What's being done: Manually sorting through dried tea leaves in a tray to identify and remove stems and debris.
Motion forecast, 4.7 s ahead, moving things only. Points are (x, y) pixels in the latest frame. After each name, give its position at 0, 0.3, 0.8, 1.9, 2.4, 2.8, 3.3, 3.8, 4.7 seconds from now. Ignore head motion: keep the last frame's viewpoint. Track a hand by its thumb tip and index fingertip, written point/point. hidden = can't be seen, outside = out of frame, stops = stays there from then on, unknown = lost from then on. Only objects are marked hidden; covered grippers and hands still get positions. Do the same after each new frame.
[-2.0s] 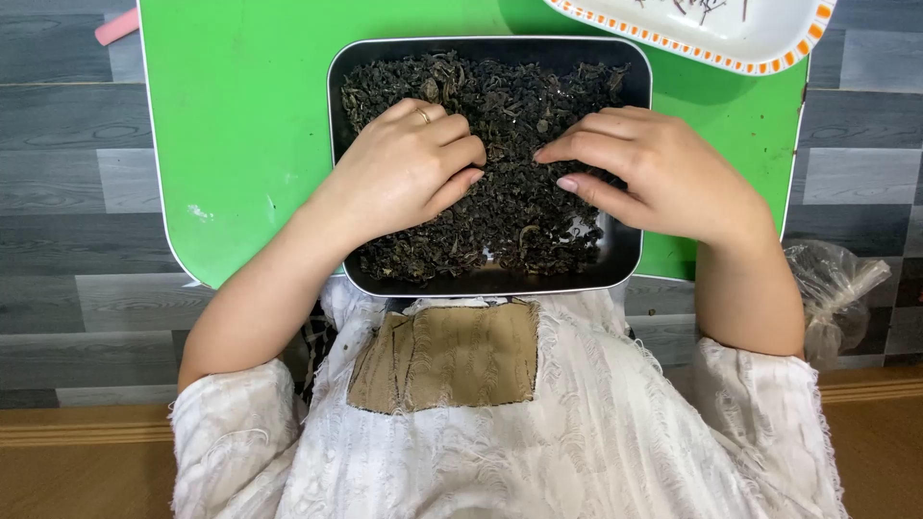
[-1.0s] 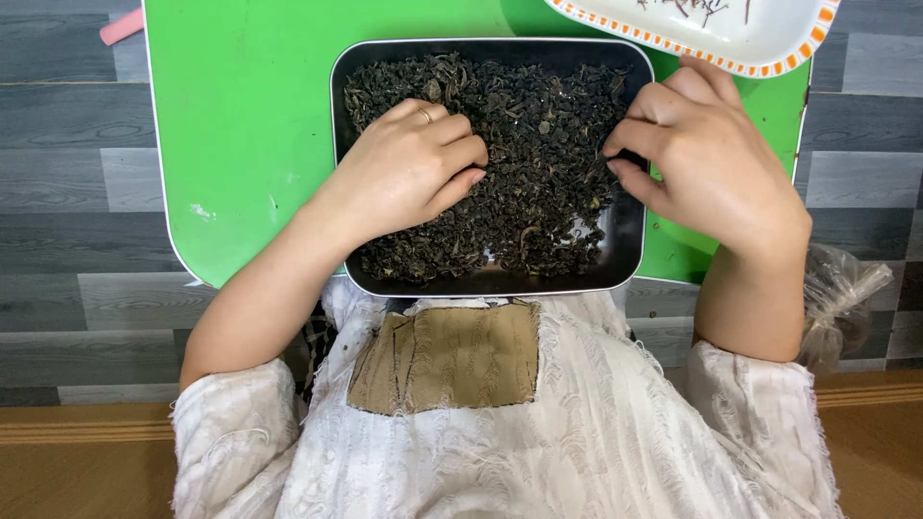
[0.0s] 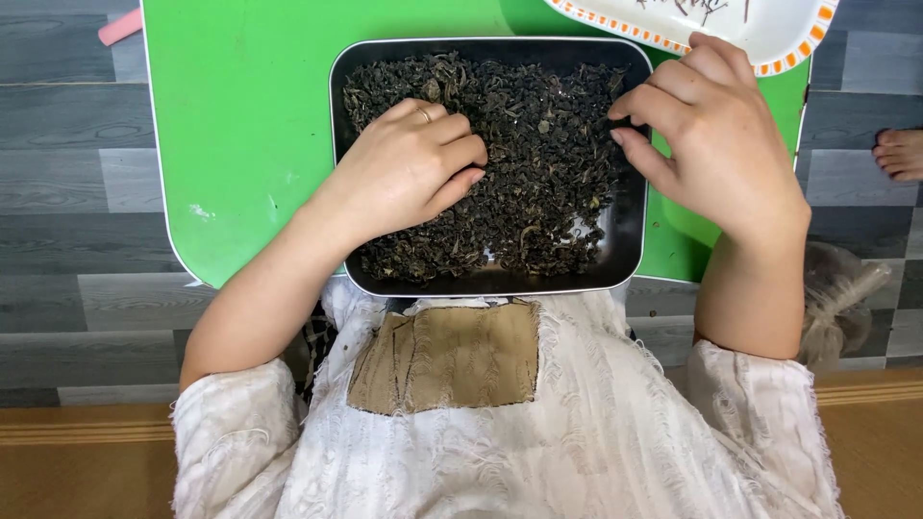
left hand: (480, 171)/(472, 163) (479, 172)/(473, 163) (479, 172)/(473, 163) (500, 203)/(509, 167) (497, 189)/(494, 180) (496, 184)/(491, 173) (494, 187)/(493, 175) (502, 209)/(507, 194) (499, 191)/(489, 189)
right hand: (617, 124)/(619, 113) (605, 159)/(610, 160) (585, 143)/(592, 123) (518, 174)/(535, 166) (599, 163)/(604, 151) (624, 198)/(607, 177) (597, 176)/(604, 169) (525, 198)/(529, 185) (511, 197)/(519, 185)

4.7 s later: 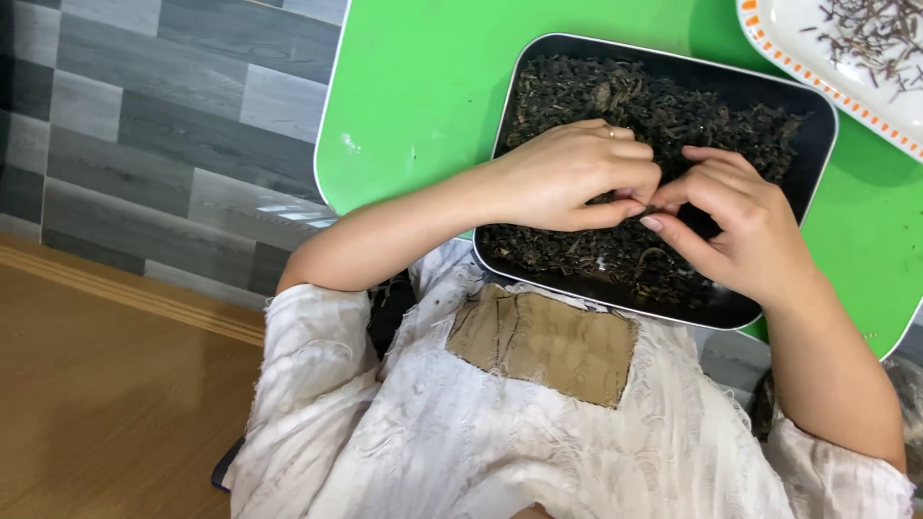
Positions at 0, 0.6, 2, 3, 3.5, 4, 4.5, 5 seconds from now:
left hand: (642, 207)/(632, 203) (630, 222)/(621, 213) (646, 197)/(633, 200) (639, 204)/(644, 195) (638, 205)/(648, 197) (637, 200)/(645, 191) stops
right hand: (645, 217)/(658, 208) (638, 223)/(651, 218) (639, 210)/(665, 197) (658, 185)/(673, 203) unknown

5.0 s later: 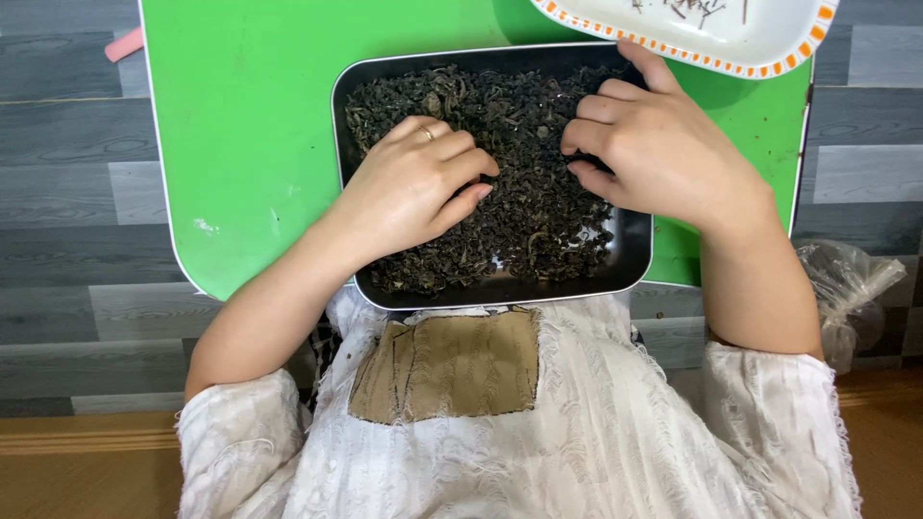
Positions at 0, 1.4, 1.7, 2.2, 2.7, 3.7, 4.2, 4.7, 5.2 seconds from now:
left hand: (490, 188)/(492, 173) (498, 195)/(498, 173) (494, 195)/(493, 173) (494, 197)/(493, 173) (492, 198)/(493, 176) (493, 198)/(493, 177) (492, 198)/(500, 164) (494, 195)/(478, 193) (488, 182)/(482, 168)
right hand: (573, 163)/(581, 153) (555, 164)/(548, 159) (547, 175)/(546, 166) (543, 177)/(534, 167) (563, 125)/(569, 129) (559, 160)/(560, 147) (538, 245)/(531, 232) (551, 146)/(553, 137) (525, 190)/(514, 182)

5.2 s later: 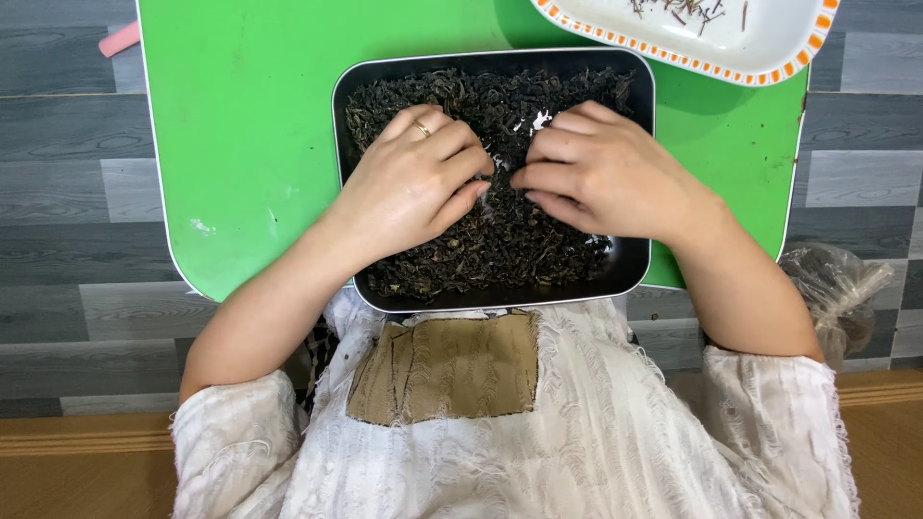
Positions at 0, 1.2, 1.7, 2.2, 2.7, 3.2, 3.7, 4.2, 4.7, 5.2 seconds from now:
left hand: (487, 182)/(482, 169) (477, 180)/(480, 168) (461, 205)/(464, 191) (453, 205)/(459, 188) (454, 204)/(460, 184) (457, 184)/(463, 162) (473, 173)/(475, 154) (462, 167)/(480, 159) (481, 170)/(480, 142) (470, 176)/(479, 159)
right hand: (524, 191)/(513, 183) (513, 193)/(527, 189) (513, 187)/(528, 186) (502, 189)/(509, 183) (479, 178)/(490, 171) (480, 173)/(486, 159) (476, 163)/(502, 156) (486, 160)/(502, 160) (486, 166)/(494, 164) (485, 175)/(499, 176)

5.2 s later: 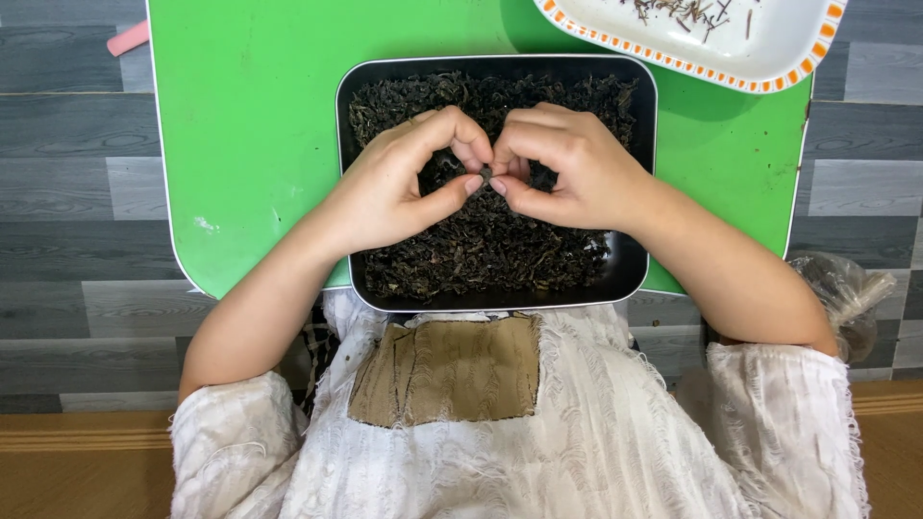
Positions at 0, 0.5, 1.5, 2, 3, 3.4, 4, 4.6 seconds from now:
small dark tea stem: (486, 173) (495, 178) (499, 185) (501, 175) (499, 164) (526, 153) hidden hidden
left hand: (478, 180)/(486, 162) (488, 185)/(485, 175) (492, 192)/(487, 184) (484, 179)/(487, 178) (491, 168)/(488, 163) (493, 166)/(486, 160) (459, 125)/(462, 140) (451, 132)/(471, 132)
right hand: (492, 179)/(506, 179) (493, 174)/(506, 175) (498, 178)/(510, 185) (508, 171)/(516, 179) (507, 159)/(517, 164) (539, 139)/(547, 144) (705, 2)/(690, 8) (520, 196)/(480, 184)

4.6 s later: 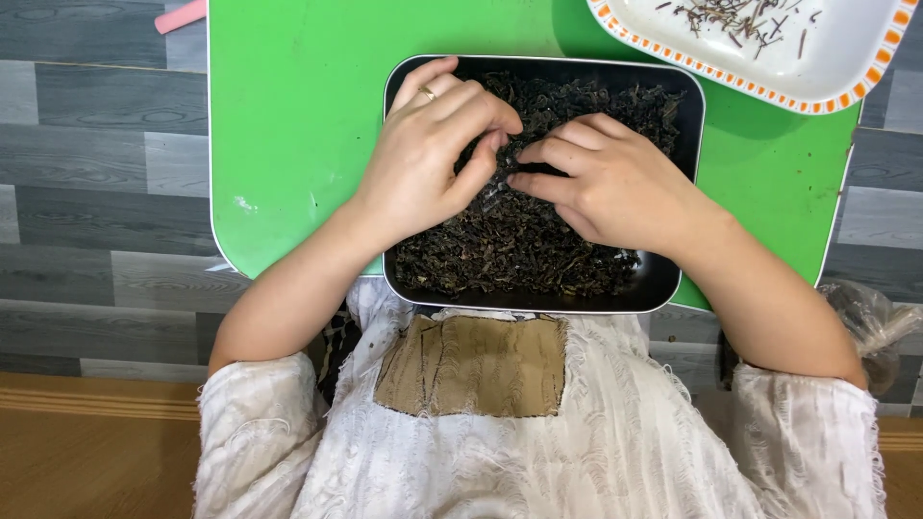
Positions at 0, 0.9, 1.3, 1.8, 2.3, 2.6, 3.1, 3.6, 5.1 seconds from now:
left hand: (492, 128)/(512, 130) (501, 138)/(503, 124) (509, 178)/(514, 148) (505, 162)/(515, 118) (517, 167)/(527, 136) (455, 114)/(501, 90) (448, 115)/(495, 89) (446, 126)/(468, 115) (485, 148)/(490, 121)
right hand: (551, 198)/(512, 183) (539, 195)/(518, 174) (539, 184)/(526, 171) (545, 181)/(519, 129) (544, 171)/(536, 162) (550, 152)/(538, 150) (558, 138)/(548, 131) (550, 143)/(546, 137) (576, 171)/(549, 154)

